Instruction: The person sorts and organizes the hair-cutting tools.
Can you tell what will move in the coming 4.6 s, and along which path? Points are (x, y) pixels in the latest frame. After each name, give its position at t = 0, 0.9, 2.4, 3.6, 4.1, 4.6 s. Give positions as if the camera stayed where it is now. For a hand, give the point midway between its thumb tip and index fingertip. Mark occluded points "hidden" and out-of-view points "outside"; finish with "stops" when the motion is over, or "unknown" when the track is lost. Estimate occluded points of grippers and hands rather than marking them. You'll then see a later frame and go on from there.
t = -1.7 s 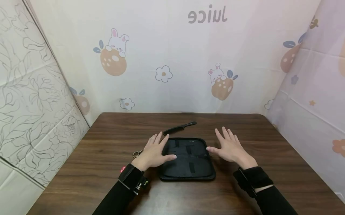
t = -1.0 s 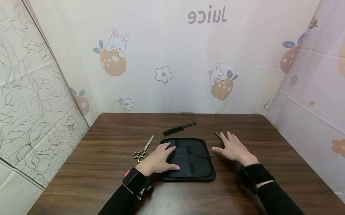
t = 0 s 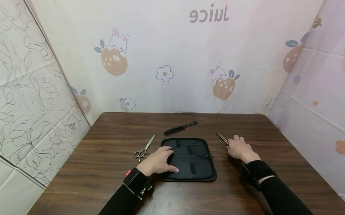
silver thinning shears: (226, 142) (227, 143) (218, 145) (211, 143) (206, 143) (200, 143)
right hand: (235, 147) (238, 149) (228, 151) (220, 149) (215, 149) (210, 150)

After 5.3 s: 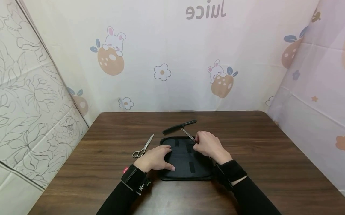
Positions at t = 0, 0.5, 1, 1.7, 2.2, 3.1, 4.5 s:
silver thinning shears: (194, 140) (193, 141) (190, 142) (188, 142) (187, 142) (184, 141) (181, 141)
left hand: (178, 160) (179, 160) (179, 160) (178, 153) (181, 143) (186, 135) (185, 133)
right hand: (203, 145) (200, 144) (197, 145) (194, 145) (193, 144) (191, 143) (187, 144)

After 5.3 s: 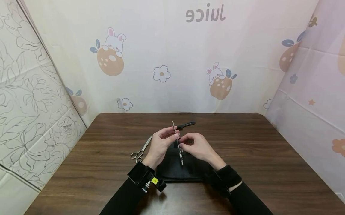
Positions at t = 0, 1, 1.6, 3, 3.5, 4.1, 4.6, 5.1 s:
silver thinning shears: (178, 142) (174, 143) (172, 144) (169, 143) stops
left hand: (183, 132) (182, 132) (181, 133) (181, 137) (180, 138) (180, 139) (178, 140) (177, 142)
right hand: (186, 143) (195, 152) (196, 156) (201, 161) stops

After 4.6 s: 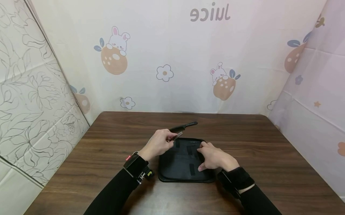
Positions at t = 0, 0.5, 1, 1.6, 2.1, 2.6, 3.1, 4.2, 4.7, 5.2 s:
left hand: (180, 139) (179, 142) (178, 143) (175, 142) (174, 142) (172, 143) (172, 144) (172, 147) stops

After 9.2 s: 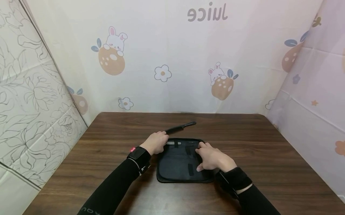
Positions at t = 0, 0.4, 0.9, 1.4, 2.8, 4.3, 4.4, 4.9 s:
silver thinning shears: (167, 143) (168, 143) (169, 143) (170, 143) (173, 143) stops
left hand: (169, 145) (171, 145) (171, 145) (173, 146) (176, 145) stops

